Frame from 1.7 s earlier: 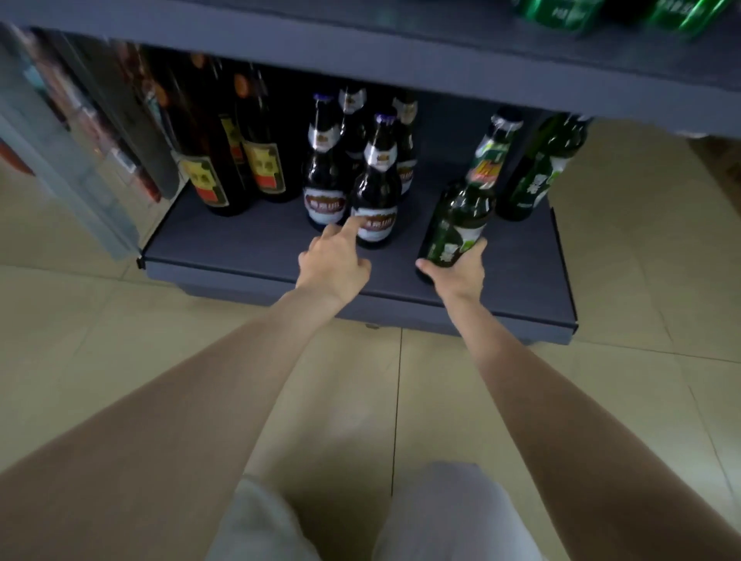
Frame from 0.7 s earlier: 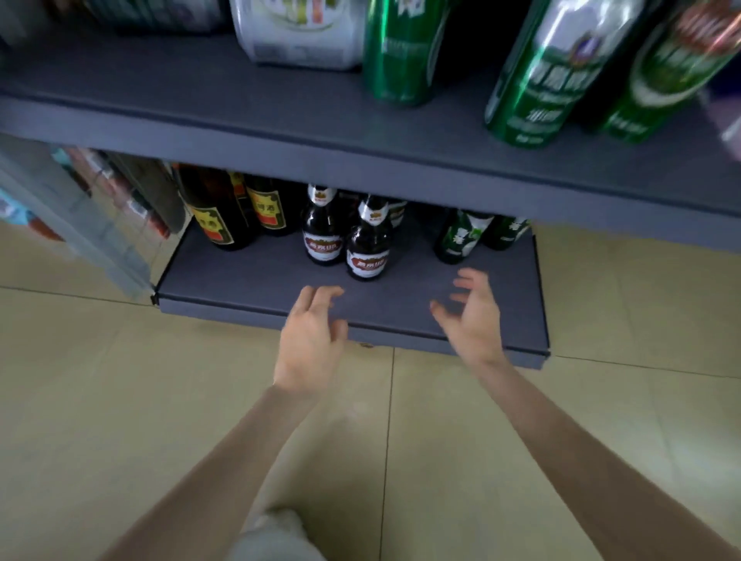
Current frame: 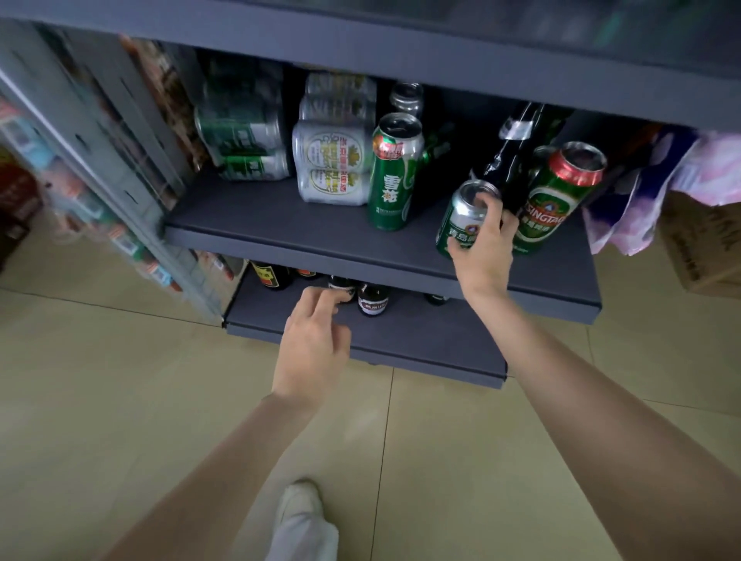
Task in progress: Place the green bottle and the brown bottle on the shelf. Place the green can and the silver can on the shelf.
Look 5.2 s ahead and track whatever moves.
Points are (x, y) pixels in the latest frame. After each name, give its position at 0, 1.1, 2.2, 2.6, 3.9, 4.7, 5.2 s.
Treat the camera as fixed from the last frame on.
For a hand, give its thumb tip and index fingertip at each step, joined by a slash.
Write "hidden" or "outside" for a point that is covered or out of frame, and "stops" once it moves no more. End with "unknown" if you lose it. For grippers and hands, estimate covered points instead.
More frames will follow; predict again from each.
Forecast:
brown bottle with green cap: (506, 160) (497, 174) (453, 356) (396, 331) (391, 304) stops
short silver and green beer can: (467, 220) (452, 205) (433, 213) stops
tall green Tsingtao can with red top: (556, 199) (556, 199) (556, 199) (556, 199) (556, 199) (551, 202) (524, 195)
left hand: (331, 324)/(345, 295) (446, 237)/(450, 206) (352, 317)/(356, 290) (320, 335)/(313, 312) (426, 315)/(439, 273) (418, 237)/(443, 186) (408, 220)/(424, 183)
right hand: (449, 237)/(477, 195) (490, 133)/(545, 102) (441, 360)/(461, 330) (394, 327)/(411, 311) (518, 312)/(544, 290) (511, 226)/(552, 210) (489, 216)/(529, 206)

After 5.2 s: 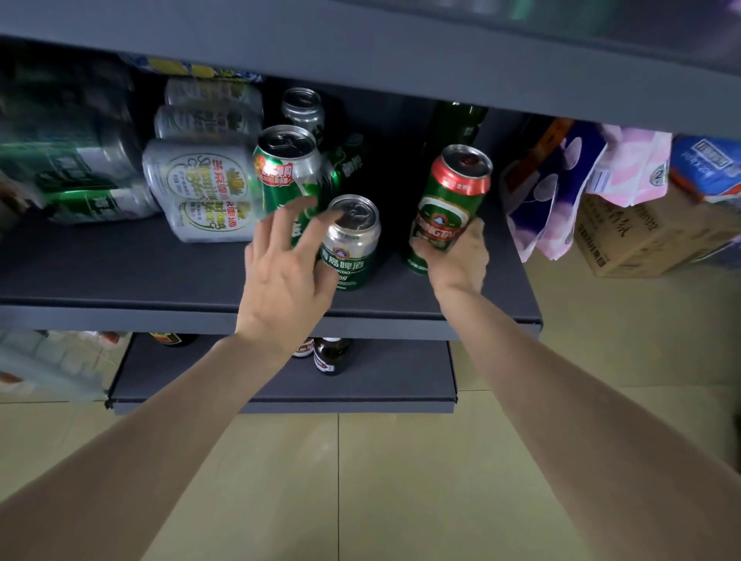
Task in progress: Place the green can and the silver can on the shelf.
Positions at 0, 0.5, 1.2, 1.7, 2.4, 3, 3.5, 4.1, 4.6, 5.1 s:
short silver and green beer can: (350, 241) (350, 241) (350, 241) (350, 241) (350, 241) (393, 205) (418, 166) (402, 177) stops
tall green Tsingtao can with red top: (448, 211) (484, 220) stops
tall green Snow beer can: (289, 179) (290, 190) (199, 215) (225, 204) (205, 215) (201, 213) (253, 217) (340, 211) (421, 310) (644, 49)
small green can: (345, 160) (345, 160) (345, 160) (336, 167) (333, 219) (335, 210) (366, 171) (357, 175) stops
left hand: (315, 261)/(330, 212) (319, 210)/(254, 169) (214, 222)/(143, 180) (211, 231)/(143, 180) (205, 226)/(136, 179) (207, 224)/(139, 181) (249, 232)/(192, 184) (332, 232)/(290, 183) (192, 249)/(191, 205) outside
right hand: (414, 239)/(455, 223) (421, 252)/(467, 217) (315, 219)/(311, 167) (296, 212)/(300, 173) (318, 199)/(337, 169) (341, 262)/(320, 185) (401, 205)/(361, 149) (300, 266)/(331, 222) (368, 396)/(410, 285) outside

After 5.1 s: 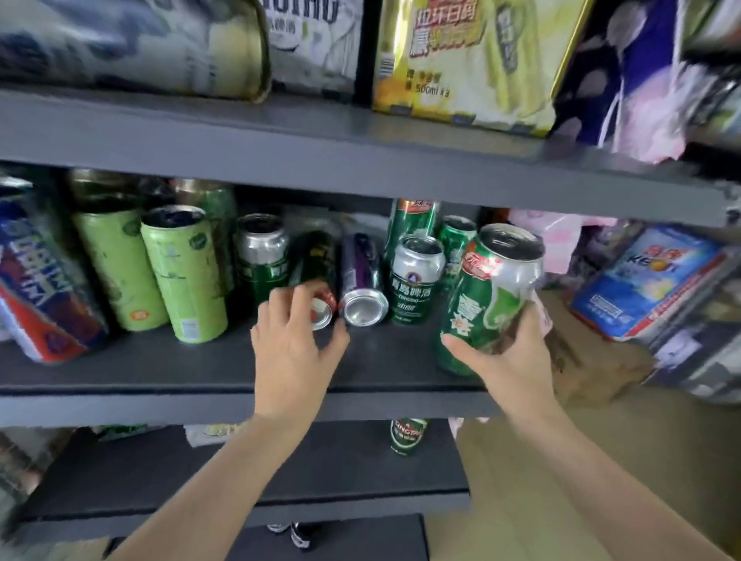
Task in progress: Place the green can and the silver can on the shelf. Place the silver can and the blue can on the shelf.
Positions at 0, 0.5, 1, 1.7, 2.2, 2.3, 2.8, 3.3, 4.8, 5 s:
tall green Snow beer can: (489, 301) (485, 265) (498, 249) (498, 249) (498, 249) hidden hidden hidden hidden hidden
short silver and green beer can: (415, 279) (415, 279) (418, 281) (378, 488) (346, 424) (352, 416) (364, 412) stops
white six-pack of cans: (214, 435) (214, 435) (214, 435) (214, 435) (214, 435) (214, 435) (209, 402) (196, 428) (201, 430) (205, 422)
left hand: (339, 317)/(321, 289) (339, 308)/(307, 269) (336, 305)/(305, 266) (273, 487)/(285, 452) (192, 514)/(198, 476) (176, 517)/(181, 480) (132, 545)/(133, 508) (196, 466)/(174, 418) (183, 486)/(154, 451) (180, 481)/(153, 450)
right hand: (441, 337)/(488, 295) (446, 299)/(491, 276) (409, 309)/(424, 283) (362, 532)/(397, 494) (331, 427)/(350, 408) (339, 416)/(356, 400) (221, 422)/(256, 401) (249, 444)/(257, 441) (238, 458)/(239, 430) (234, 467)/(232, 436)

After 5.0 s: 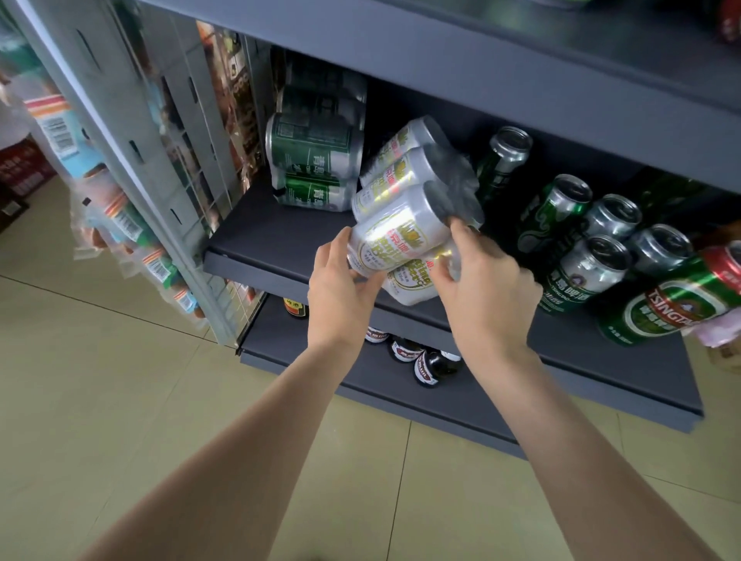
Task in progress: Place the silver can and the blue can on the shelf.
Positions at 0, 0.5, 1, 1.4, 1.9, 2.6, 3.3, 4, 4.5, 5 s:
white six-pack of cans: (415, 211) (427, 208) (441, 205) (441, 205) (441, 205) (441, 205) (441, 205) (391, 203) (383, 195) (374, 204)
green six-pack of cans: (316, 139) (316, 139) (316, 139) (302, 141) (293, 174) (259, 177) (284, 157) stops
left hand: (380, 268)/(352, 223) (390, 271)/(388, 230) (293, 230)/(279, 183) (244, 223)/(225, 169) (267, 223)/(248, 145) (256, 243)/(210, 198) (272, 242)/(253, 201) (384, 263)/(333, 208) (400, 245)/(381, 195) (398, 241)/(378, 195)
right hand: (444, 276)/(454, 236) (465, 247)/(455, 205) (326, 206)/(333, 136) (313, 171)/(310, 114) (304, 251)/(343, 204) (279, 217)/(285, 162) (322, 187)/(319, 146) (405, 254)/(428, 207) (438, 213)/(457, 159) (442, 187)/(452, 153)

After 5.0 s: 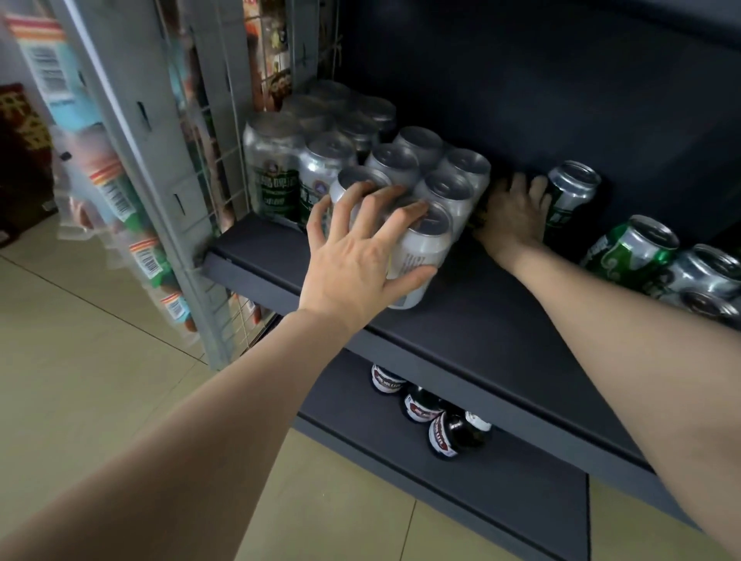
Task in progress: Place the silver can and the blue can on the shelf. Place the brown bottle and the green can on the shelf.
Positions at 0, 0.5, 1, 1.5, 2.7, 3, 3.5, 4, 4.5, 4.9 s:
white six-pack of cans: (411, 208) (415, 211) (437, 103) stops
tall blue can with lemon print: (486, 208) (495, 225) (535, 399) hidden hidden hidden hidden hidden hidden hidden
left hand: (434, 263)/(415, 205) (426, 261)/(415, 197) (362, 379)/(429, 263) unknown
right hand: (486, 218)/(501, 184) (484, 257)/(524, 213) (507, 411)/(523, 399) unknown

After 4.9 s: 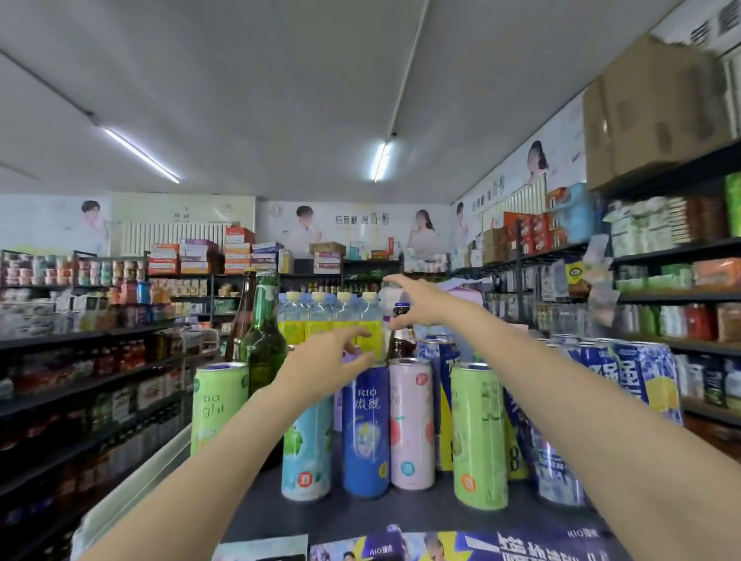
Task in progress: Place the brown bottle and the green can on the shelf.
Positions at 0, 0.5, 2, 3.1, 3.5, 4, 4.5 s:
brown bottle with blue cap: (402, 339) (401, 341) outside outside outside outside outside
left hand: (375, 350)/(369, 333) (371, 351)/(367, 345) outside outside outside outside outside
right hand: (385, 328)/(385, 278) (388, 332)/(390, 313) outside outside outside outside outside

